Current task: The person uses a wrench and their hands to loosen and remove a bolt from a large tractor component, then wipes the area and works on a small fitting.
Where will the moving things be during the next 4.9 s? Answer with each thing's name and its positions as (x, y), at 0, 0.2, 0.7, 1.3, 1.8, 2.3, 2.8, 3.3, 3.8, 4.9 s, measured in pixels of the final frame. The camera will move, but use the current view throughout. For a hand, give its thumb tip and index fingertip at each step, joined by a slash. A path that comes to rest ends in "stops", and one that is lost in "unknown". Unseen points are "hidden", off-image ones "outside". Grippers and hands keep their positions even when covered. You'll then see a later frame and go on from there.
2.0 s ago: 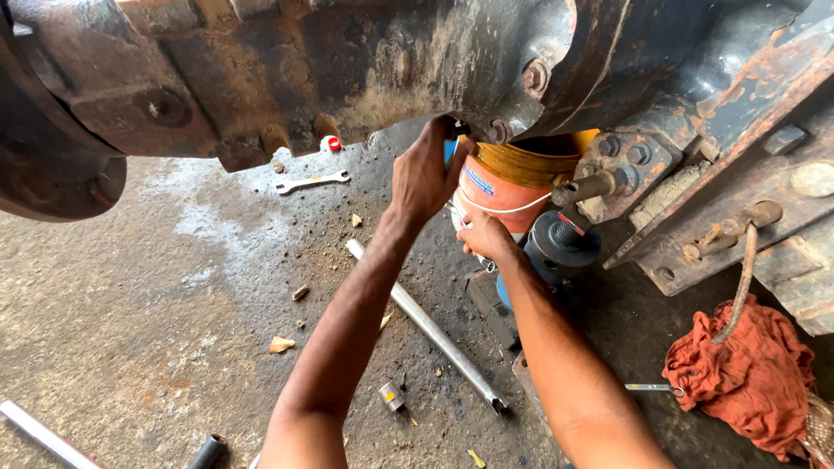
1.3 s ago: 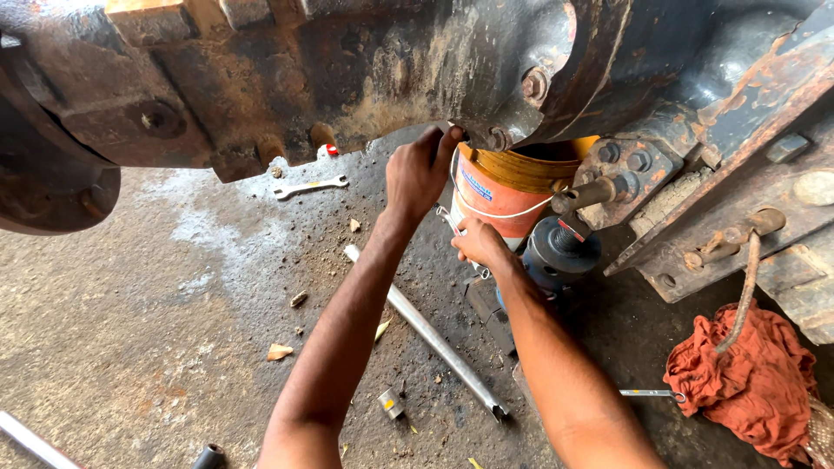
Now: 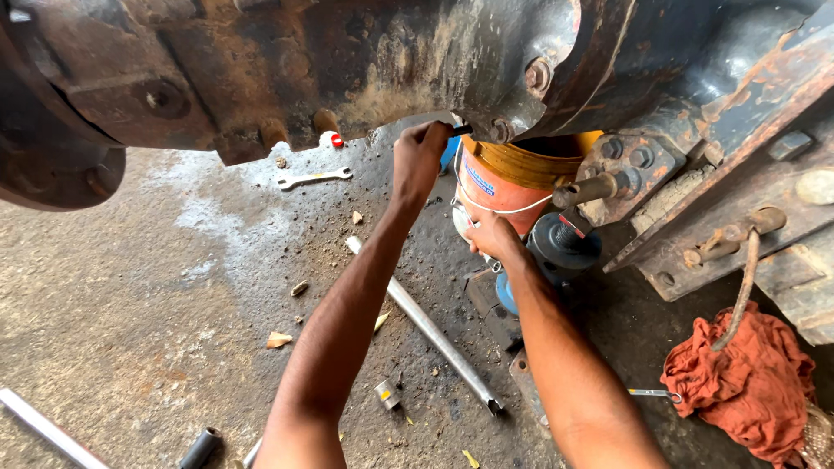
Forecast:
silver offset ring wrench: (474, 236) (475, 234) (462, 236) (446, 217) (472, 213) (475, 218) (475, 219) (477, 220) (456, 188) (463, 164)
long dark steel bolt: (457, 130) (461, 128) (396, 157) (422, 191) (436, 250) (460, 271) (486, 294) (514, 318) stops
left hand: (440, 126)/(448, 146) (440, 128)/(443, 144) (382, 166)/(374, 173) (421, 182)/(413, 182) (442, 245)/(442, 254) (481, 301)/(490, 297) (505, 314)/(509, 309) (510, 306)/(520, 303) (431, 153)/(443, 157) (492, 129)/(456, 134)
right hand: (467, 234)/(467, 223) (467, 234)/(469, 222) (456, 236)/(455, 233) (440, 209)/(438, 209) (466, 211)/(465, 204) (469, 215)/(469, 206) (469, 217)/(471, 206) (466, 223)/(463, 215) (448, 188)/(452, 187) (435, 145)/(437, 140)

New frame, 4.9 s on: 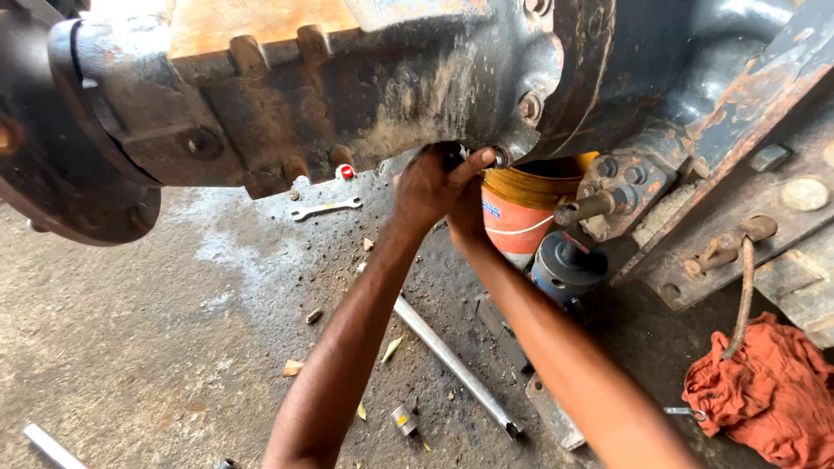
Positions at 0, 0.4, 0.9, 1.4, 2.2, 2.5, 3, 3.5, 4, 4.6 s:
silver offset ring wrench: (467, 189) (463, 207) (524, 246) (464, 196) (476, 210) (466, 201) (476, 233) (510, 256) (469, 195) (525, 253)
rusty hex-head bolt: (498, 158) (497, 152) (505, 133) (503, 156) stops
left hand: (489, 159)/(459, 164) (487, 146)/(470, 176) (488, 154)/(481, 162) (493, 159)/(482, 159) (492, 164)/(476, 157) (490, 164)/(469, 160) (479, 165)/(446, 128) (486, 159)/(460, 127) (488, 163)/(463, 124) (480, 160)/(453, 132)
right hand: (441, 173)/(442, 168) (444, 209)/(446, 240) (503, 203)/(484, 190) (463, 194)/(469, 195) (472, 209)/(481, 213) (462, 195)/(463, 189) (472, 217)/(482, 220) (476, 210)/(484, 210) (466, 190)/(471, 197) (497, 215)/(506, 234)

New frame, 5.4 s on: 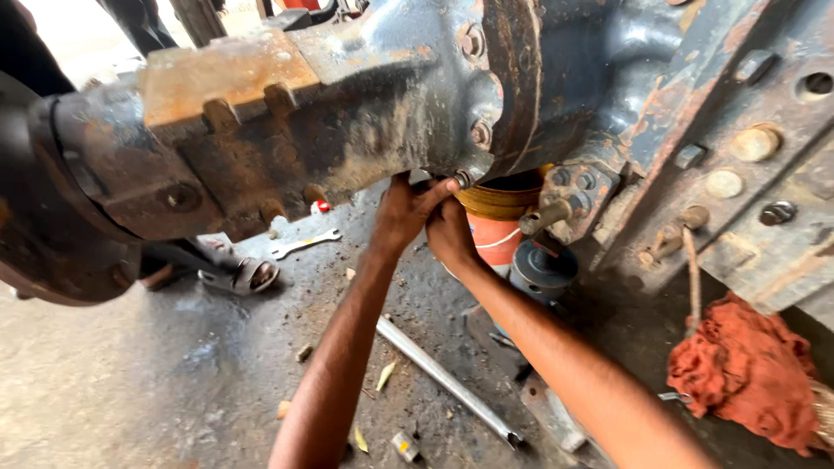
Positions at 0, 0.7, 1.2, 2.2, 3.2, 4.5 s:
silver offset ring wrench: (446, 202) (479, 254) (439, 225) (453, 257) (494, 248) (509, 252)
left hand: (453, 187)/(423, 163) (445, 182)/(452, 190) (450, 186)/(451, 175) (449, 192)/(450, 205) (435, 178)/(437, 187) (453, 184)/(459, 200)
right hand: (426, 199)/(416, 195) (447, 229)/(453, 234) (439, 223)/(442, 220) (436, 246)/(441, 245) (487, 259)/(486, 266) (501, 230)/(479, 223)

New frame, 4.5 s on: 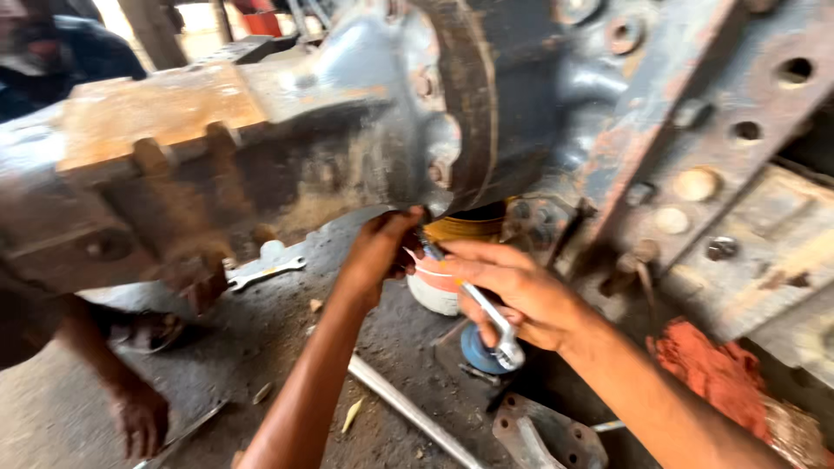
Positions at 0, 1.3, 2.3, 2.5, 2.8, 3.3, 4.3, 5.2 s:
silver offset ring wrench: (469, 287) (407, 249) (445, 314) (406, 286) (416, 244) (445, 304) (462, 289) (418, 258)
rusty hex-head bolt: (425, 214) (423, 216) (406, 215) (419, 212) (433, 215) (411, 218) (416, 210) (418, 205)
left hand: (412, 214)/(420, 230) (412, 242)/(406, 218) (400, 218)/(412, 228) (408, 228)/(398, 220) (426, 237)/(404, 227) (399, 217)/(410, 231) (408, 207)/(417, 230) (411, 212)/(400, 213)
right hand: (459, 265)/(439, 256) (390, 267)/(388, 259) (426, 301)/(408, 292) (398, 291)/(402, 302) (391, 273)/(394, 268) (426, 292)/(410, 274) (418, 249)/(421, 257) (416, 286)/(407, 255)

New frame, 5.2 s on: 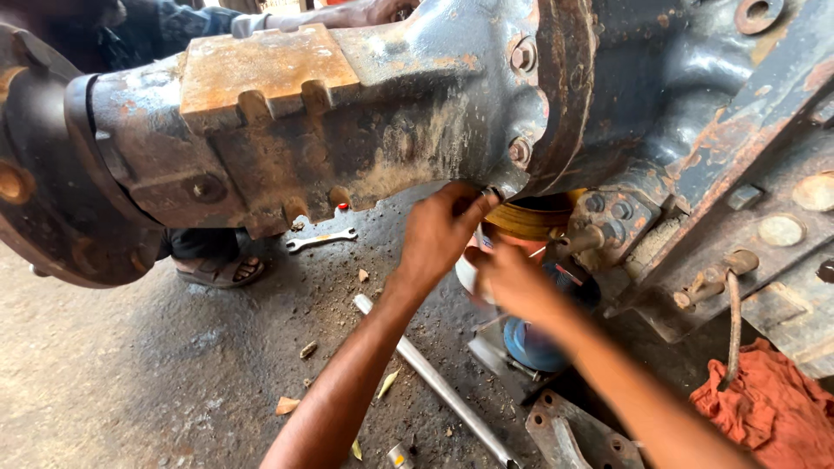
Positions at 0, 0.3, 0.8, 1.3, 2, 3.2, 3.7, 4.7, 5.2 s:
silver offset ring wrench: (485, 248) (526, 295) (477, 280) (475, 220) (482, 284) (466, 227) (516, 292) (469, 268) (485, 308)
rusty hex-head bolt: (494, 194) (493, 206) (490, 205) (489, 201) (495, 201) (486, 203) (479, 203) (489, 204) (491, 204)
left hand: (493, 199)/(478, 199) (484, 203)/(487, 222) (462, 203)/(465, 220) (476, 207)/(480, 194) (475, 211)/(479, 196) (467, 212)/(475, 198) (469, 205)/(473, 194) (474, 209)/(477, 195) (466, 209)/(468, 200)
right hand: (480, 274)/(473, 243) (498, 251)/(475, 253) (464, 271)/(468, 273) (446, 234)/(447, 229) (469, 264)/(477, 260) (454, 236)/(453, 237) (479, 239)/(467, 250) (457, 250)/(468, 243) (457, 265)/(453, 240)

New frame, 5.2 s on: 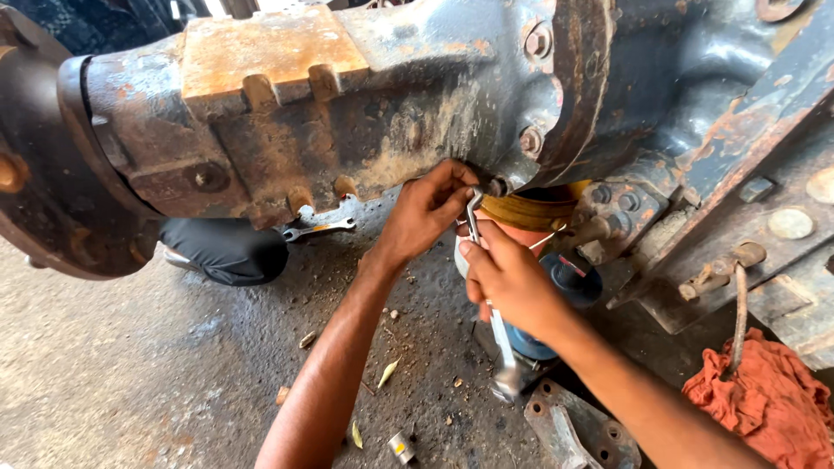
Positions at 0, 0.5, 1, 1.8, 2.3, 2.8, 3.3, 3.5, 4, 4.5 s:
silver offset ring wrench: (490, 293) (479, 207) (519, 279) (467, 240) (470, 241) (533, 295) (474, 214) (474, 213) (473, 234) (533, 283)
rusty hex-head bolt: (495, 188) (495, 188) (502, 185) (496, 186) (506, 186) (514, 196) (498, 189) (497, 190) (506, 182) (506, 191)
left hand: (469, 193)/(471, 184) (480, 199)/(487, 184) (479, 190)/(484, 181) (479, 190)/(481, 187) (491, 190)/(489, 187) (483, 194)/(490, 188) (482, 198)/(480, 190) (483, 194)/(478, 190) (487, 192)/(464, 202) (480, 193)/(486, 186)
right hand: (462, 249)/(457, 225) (450, 212)/(453, 215) (490, 241)/(481, 249) (460, 239)/(464, 239) (465, 241)/(472, 249) (501, 255)/(488, 246) (459, 212)/(453, 211) (454, 208)/(444, 201) (469, 225)/(475, 215) (493, 233)/(491, 250)

